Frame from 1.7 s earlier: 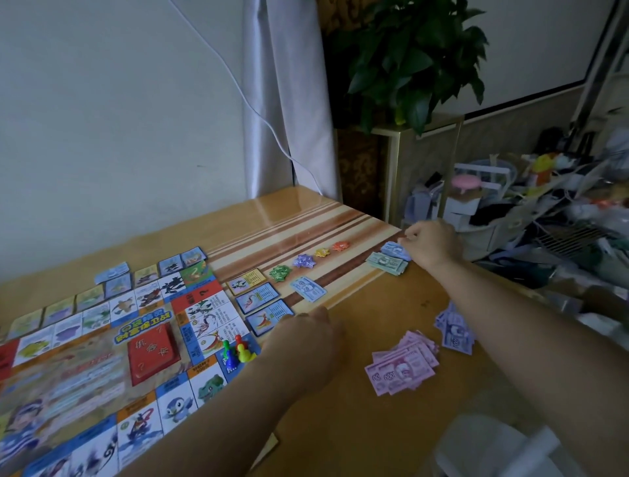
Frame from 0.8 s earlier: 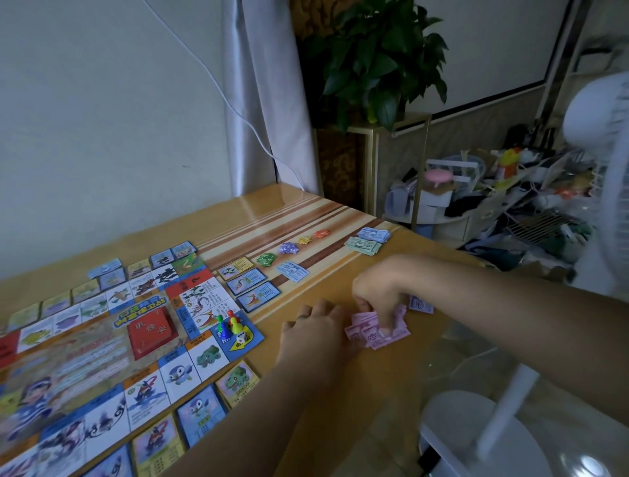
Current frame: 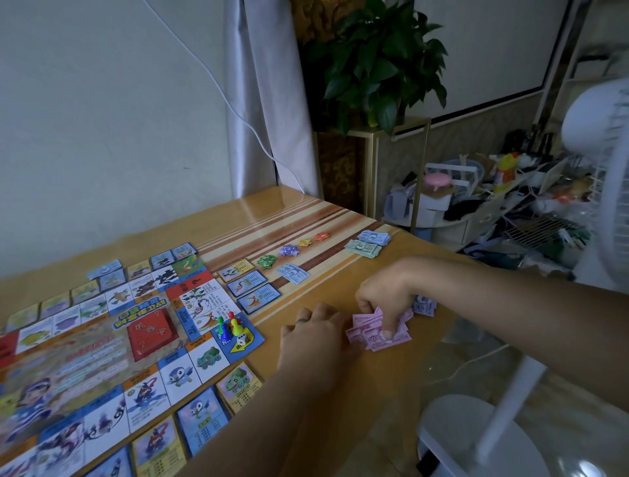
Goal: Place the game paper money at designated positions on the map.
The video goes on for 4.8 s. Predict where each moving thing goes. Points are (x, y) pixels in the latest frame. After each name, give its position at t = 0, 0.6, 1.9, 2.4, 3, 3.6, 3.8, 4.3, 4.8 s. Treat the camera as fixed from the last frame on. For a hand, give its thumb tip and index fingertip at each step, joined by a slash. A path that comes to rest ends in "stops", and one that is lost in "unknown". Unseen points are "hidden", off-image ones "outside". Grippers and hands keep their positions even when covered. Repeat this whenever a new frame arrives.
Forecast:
stack of pink play money: (379, 330) (342, 300) (298, 288) outside outside outside outside outside outside
left hand: (367, 338)/(354, 309) (334, 306)/(325, 272) (304, 281)/(262, 239) outside outside outside outside outside outside/(63, 456)
right hand: (381, 336)/(368, 317) (342, 305)/(331, 293) (299, 299)/(278, 290) outside outside outside outside outside outside/(56, 467)

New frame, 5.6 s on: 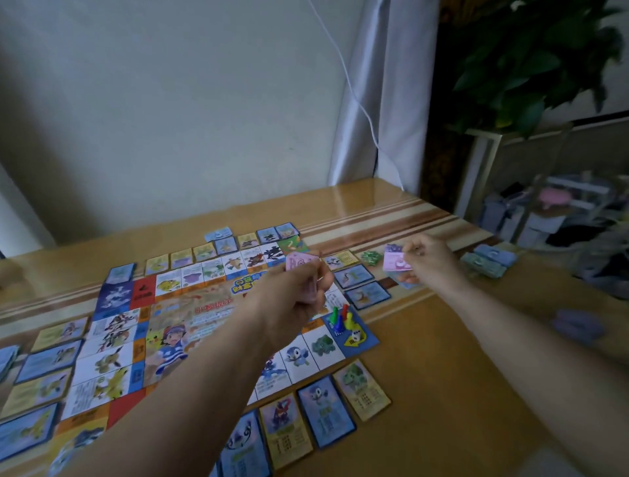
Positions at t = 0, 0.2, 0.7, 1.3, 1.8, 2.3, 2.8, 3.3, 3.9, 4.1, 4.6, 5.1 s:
stack of pink play money: (303, 273) (309, 284) (228, 290) (98, 259) (78, 247) outside outside outside (89, 433) (249, 393) (503, 295) (467, 274)
pink play banknote: (397, 261) (398, 267) hidden hidden hidden hidden hidden hidden hidden hidden hidden (407, 277)
pink play banknote: hidden hidden hidden (198, 216) (214, 235) stops
left hand: (320, 262)/(328, 263) (317, 267)/(328, 263) (245, 278)/(247, 266) (103, 238)/(105, 235) (87, 240)/(89, 219) outside outside outside (75, 348)/(166, 355) (253, 362)/(270, 340) (458, 305)/(458, 274) (476, 349)/(470, 330)
right hand: (410, 257)/(404, 254) (404, 259)/(406, 262) (252, 249)/(269, 263) (213, 212)/(204, 208) (220, 226)/(231, 228) outside outside outside (107, 395)/(65, 394) (259, 357)/(246, 364) (495, 278)/(490, 271) (476, 268)/(467, 264)

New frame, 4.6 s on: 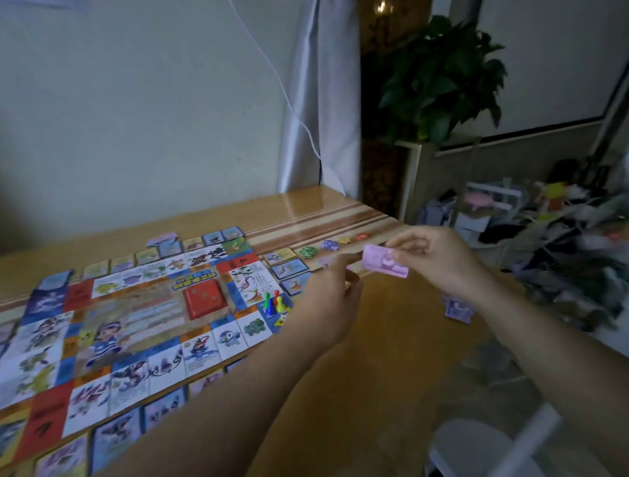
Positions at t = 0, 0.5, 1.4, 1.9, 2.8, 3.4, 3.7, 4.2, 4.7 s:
stack of purple play money: (453, 302) (453, 302) (453, 302) (459, 291) (470, 297) (434, 257) (404, 298) (416, 302) (408, 296)
purple play banknote: (458, 312) (458, 312) (458, 312) (458, 312) (458, 312) (458, 312) (458, 312) (457, 300) (456, 298)
left hand: (359, 276)/(361, 252) (387, 318)/(385, 305) (390, 317)/(385, 303) (389, 315)/(383, 303) (384, 319)/(383, 300) (389, 299)/(387, 266) (400, 305)/(397, 259) (397, 299)/(414, 280) (394, 291)/(400, 275)
right hand: (389, 252)/(384, 246) (394, 255)/(388, 252) (456, 305)/(453, 273) (453, 312)/(457, 299) (448, 310)/(457, 294) (421, 259)/(423, 251) (393, 304)/(384, 283) (455, 296)/(445, 273) (448, 302)/(450, 298)

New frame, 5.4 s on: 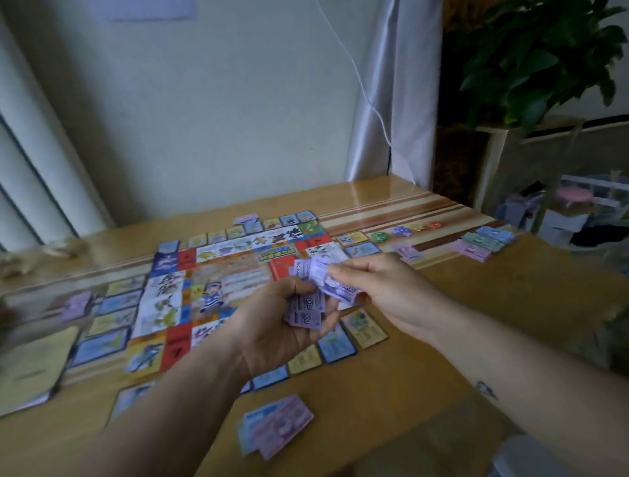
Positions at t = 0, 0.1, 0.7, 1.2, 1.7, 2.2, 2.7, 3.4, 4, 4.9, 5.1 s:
stack of purple play money: (305, 305) (261, 316) (205, 346) (261, 258) (326, 241) (319, 231) (205, 226) (138, 221) outside (28, 238) (115, 226)
purple play banknote: (334, 280) (310, 283) (286, 415) (286, 415) hidden hidden hidden hidden hidden hidden hidden
purple play banknote: hidden hidden hidden (282, 250) (384, 215) (408, 250) stops
purple play banknote: hidden hidden hidden hidden hidden hidden (249, 199) (245, 218) stops
purple play banknote: hidden hidden hidden hidden hidden hidden hidden hidden (60, 248) (75, 296) (78, 306)
left hand: (318, 287)/(332, 284) (272, 304)/(290, 301) (210, 321)/(228, 294) (285, 255)/(292, 252) (333, 223)/(338, 226) (329, 231)/(332, 225) (218, 217)/(219, 213) (143, 214)/(144, 201) (28, 243)/(25, 233) outside/(74, 214) (104, 187)/(153, 201)
right hand: (323, 268)/(319, 285) (305, 272)/(298, 278) (250, 351)/(254, 338) (275, 254)/(282, 260) (383, 211)/(383, 214) (365, 211)/(372, 208) (253, 201)/(259, 195) (218, 194)/(227, 204) (22, 235)/(39, 244) (35, 225)/outside (128, 211)/(94, 196)

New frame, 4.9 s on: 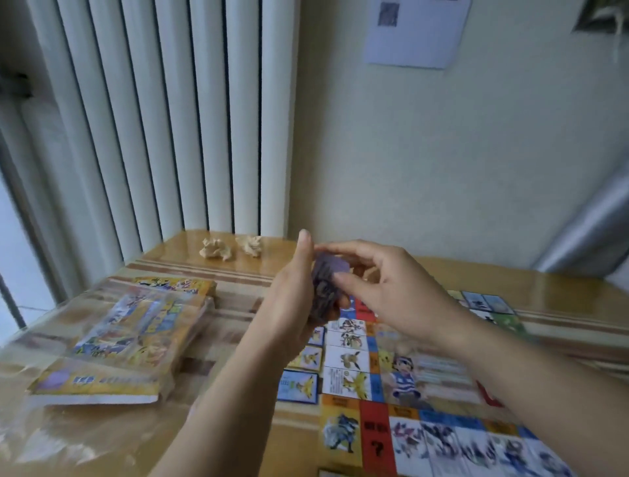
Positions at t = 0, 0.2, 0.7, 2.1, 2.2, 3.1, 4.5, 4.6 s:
stack of purple play money: (327, 283) (430, 312) outside outside outside stops
left hand: (308, 229)/(353, 262) (418, 256)/(468, 290) outside outside outside outside/(620, 371) outside/(617, 374) outside/(626, 375)
right hand: (332, 269)/(313, 244) (429, 288)/(418, 268) outside outside outside outside outside/(618, 371) outside/(621, 372)

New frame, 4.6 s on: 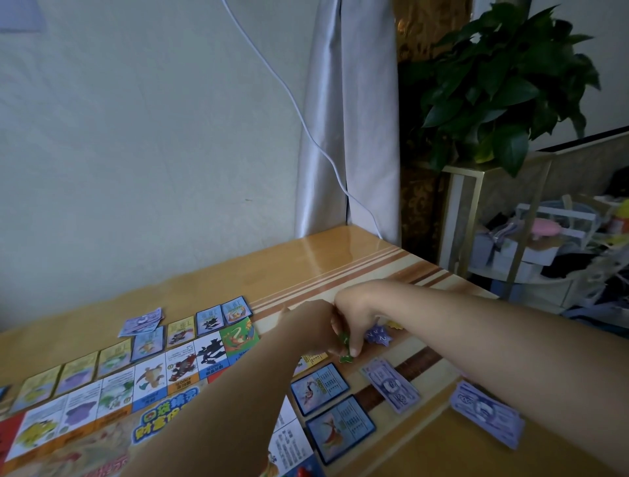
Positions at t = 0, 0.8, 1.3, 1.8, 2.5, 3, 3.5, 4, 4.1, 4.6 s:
bunch of green star tokens: (346, 348) (347, 348) (344, 314) hidden hidden hidden hidden hidden hidden outside
left hand: (349, 350)/(340, 333) (348, 351)/(339, 334) (343, 322)/(336, 307) outside/(322, 440) unknown
right hand: (346, 352)/(339, 330) (348, 351)/(354, 341) (343, 320)/(337, 309) outside/(250, 463) unknown

